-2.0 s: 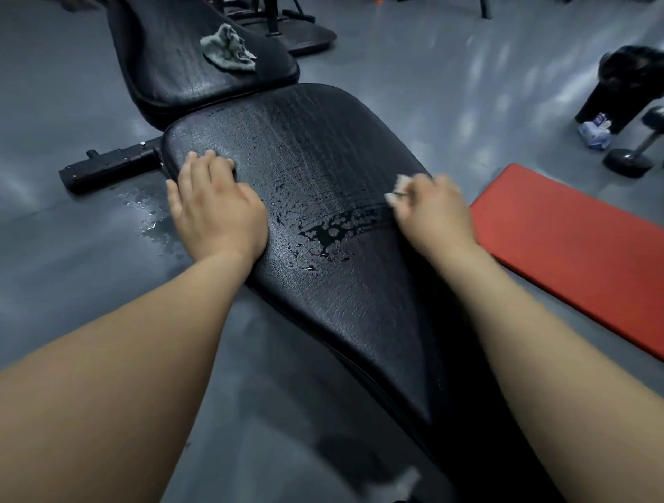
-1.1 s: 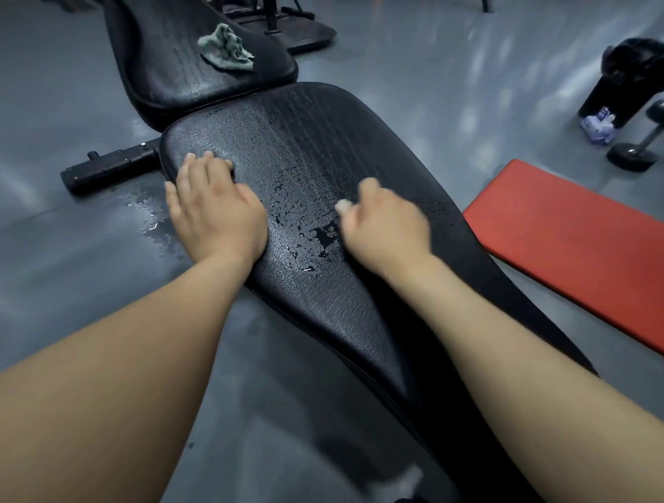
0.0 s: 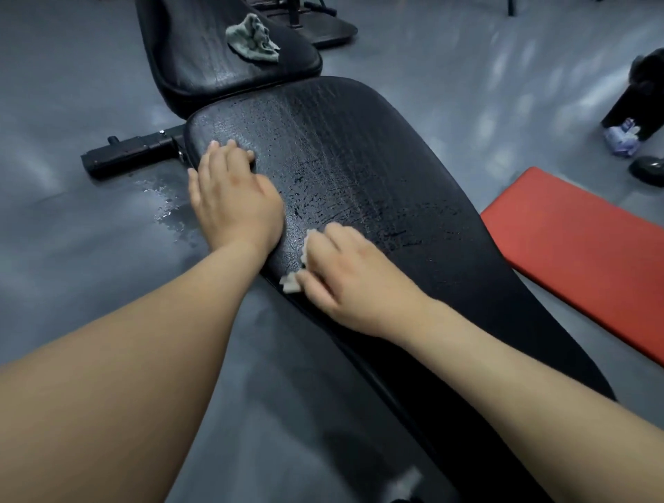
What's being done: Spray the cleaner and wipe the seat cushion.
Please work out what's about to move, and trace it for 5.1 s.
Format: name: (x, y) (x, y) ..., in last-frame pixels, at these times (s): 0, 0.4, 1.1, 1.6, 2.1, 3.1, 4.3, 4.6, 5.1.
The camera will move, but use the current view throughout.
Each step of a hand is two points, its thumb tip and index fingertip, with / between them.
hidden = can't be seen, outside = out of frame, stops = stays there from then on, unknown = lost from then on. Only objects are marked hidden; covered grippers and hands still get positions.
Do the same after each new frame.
crumpled off-white wipe: (298, 269) (283, 263) (323, 198) (351, 235) (357, 270) (404, 251) (485, 257) (472, 226) (513, 310)
left hand: (249, 177)/(245, 157) (244, 180)/(249, 163) (239, 178)/(248, 163) (249, 174)/(247, 160) (313, 213)/(309, 193) (321, 216)/(307, 193) stops
right hand: (301, 271)/(317, 262) (284, 267)/(302, 260) (323, 201)/(338, 195) (366, 250)/(362, 244) (375, 286)/(367, 282) (431, 270)/(414, 265) (501, 280)/(496, 273) (486, 242)/(479, 237) (523, 345)/(513, 331)

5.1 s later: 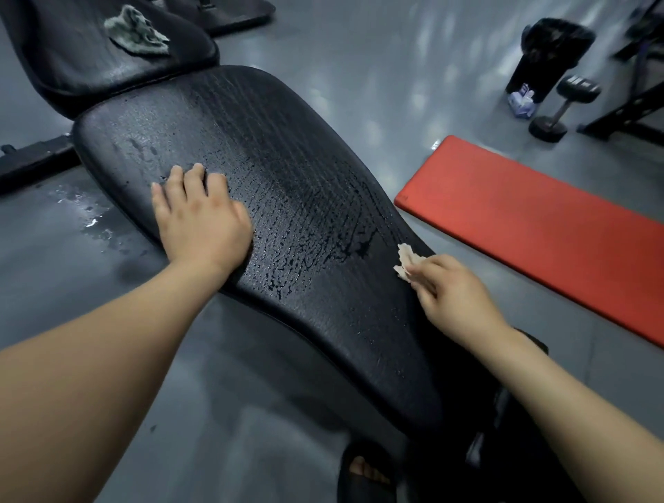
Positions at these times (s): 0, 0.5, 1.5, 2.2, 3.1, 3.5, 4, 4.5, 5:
crumpled off-white wipe: (408, 261) (390, 278) (329, 313) (289, 298) (354, 335) (376, 363) (405, 356) (422, 330) (423, 287)
left hand: (227, 201)/(212, 185) (268, 234)/(260, 211) (263, 236)/(256, 213) (262, 239)/(258, 217) (263, 238)/(258, 218) (300, 249)/(301, 231) (360, 274)/(365, 254) stops
right hand: (417, 288)/(410, 278) (405, 299)/(395, 289) (352, 326)/(337, 319) (313, 304)/(295, 299) (380, 339)/(359, 338) (403, 374)/(381, 373) (432, 371)/(409, 364) (445, 342)/(428, 335) (442, 301)/(427, 297)

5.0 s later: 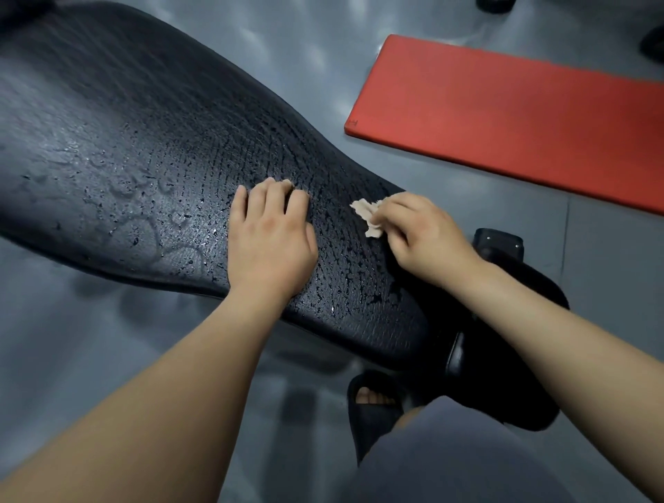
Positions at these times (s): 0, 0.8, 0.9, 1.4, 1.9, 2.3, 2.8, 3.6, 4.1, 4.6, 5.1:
crumpled off-white wipe: (368, 216) (300, 140) (326, 160) (276, 112) (393, 202) (398, 191) (418, 223) (422, 235) (438, 223) (427, 225) (437, 299)
right hand: (392, 225)/(376, 226) (325, 151)/(313, 152) (350, 168)/(338, 169) (295, 122)/(287, 125) (418, 212)/(406, 212) (418, 200)/(406, 198) (440, 238)/(425, 229) (460, 227)/(444, 211) (445, 234)/(444, 227) (428, 235)/(437, 232) (428, 301)/(441, 302)

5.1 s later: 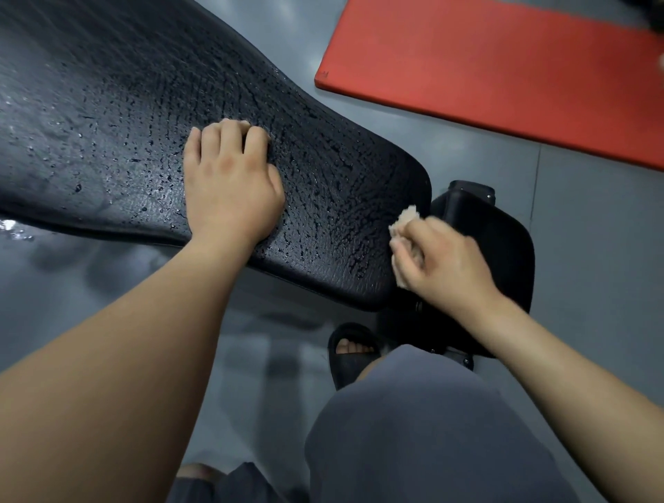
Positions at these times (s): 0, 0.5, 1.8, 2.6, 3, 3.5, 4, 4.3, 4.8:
crumpled off-white wipe: (405, 239) (362, 250) (404, 236) (458, 222) hidden hidden hidden hidden hidden
left hand: (260, 164)/(253, 145) (261, 165)/(252, 146) (260, 164)/(253, 143) (125, 152)/(116, 134) outside outside outside outside outside
right hand: (396, 241)/(409, 243) (352, 265)/(359, 255) (398, 238)/(400, 233) (271, 146)/(280, 142) (25, 39)/(29, 19) outside outside outside outside

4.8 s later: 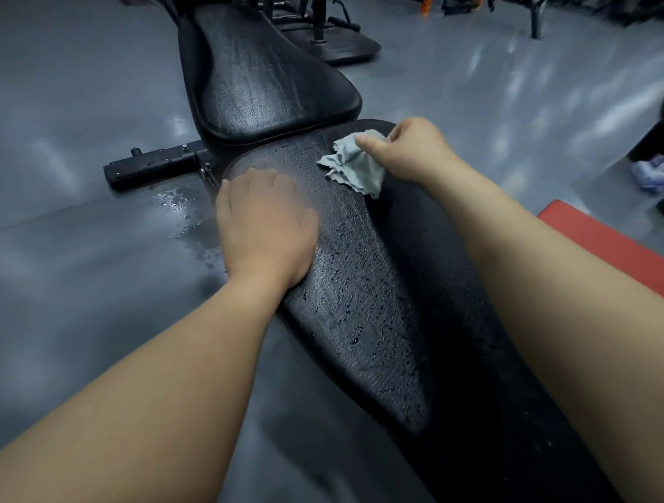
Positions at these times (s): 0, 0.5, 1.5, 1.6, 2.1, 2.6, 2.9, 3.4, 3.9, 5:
pale green cloth: (355, 163) (377, 137) (355, 134) (353, 132) (386, 146) (377, 126) (372, 124) (417, 152) (448, 213) (393, 172)
right hand: (359, 138)/(392, 156) (395, 132)/(406, 113) (355, 139)/(363, 115) (346, 130)/(356, 115) (393, 139)/(380, 111) (388, 119)/(387, 131) (378, 132)/(380, 135) (423, 158)/(427, 141) (447, 227)/(457, 202) (417, 193)/(398, 164)

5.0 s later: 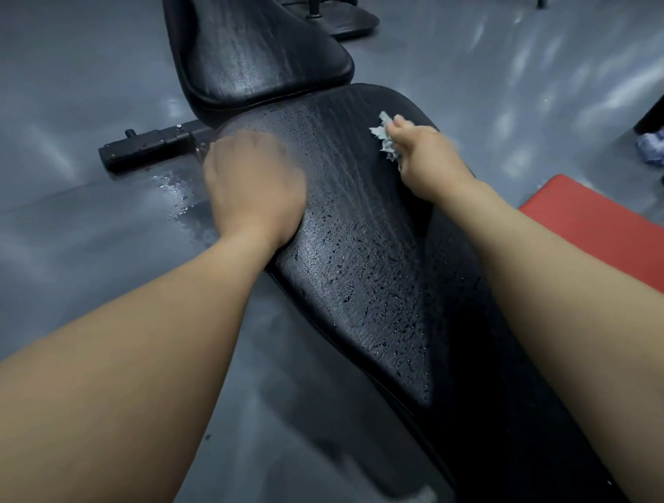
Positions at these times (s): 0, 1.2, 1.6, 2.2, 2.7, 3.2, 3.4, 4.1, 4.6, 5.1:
pale green cloth: (387, 137) (280, 114) (295, 124) (287, 206) (242, 164) (222, 131) (222, 148) (284, 276) (321, 284) (319, 282)
left hand: (289, 168)/(277, 153) (255, 175)/(248, 157) (231, 168)/(214, 151) (240, 227)/(223, 194) (252, 234)/(235, 207) (253, 232)/(241, 218) (230, 235)/(239, 222) (210, 234)/(225, 232) (367, 229)/(351, 181) (375, 236)/(366, 187)
right hand: (410, 156)/(391, 127) (296, 120)/(264, 100) (307, 140)/(280, 119) (309, 222)/(275, 191) (261, 185)/(228, 156) (228, 138)/(207, 126) (227, 165)/(200, 150) (299, 302)/(272, 275) (385, 284)/(380, 279) (402, 305)/(387, 275)

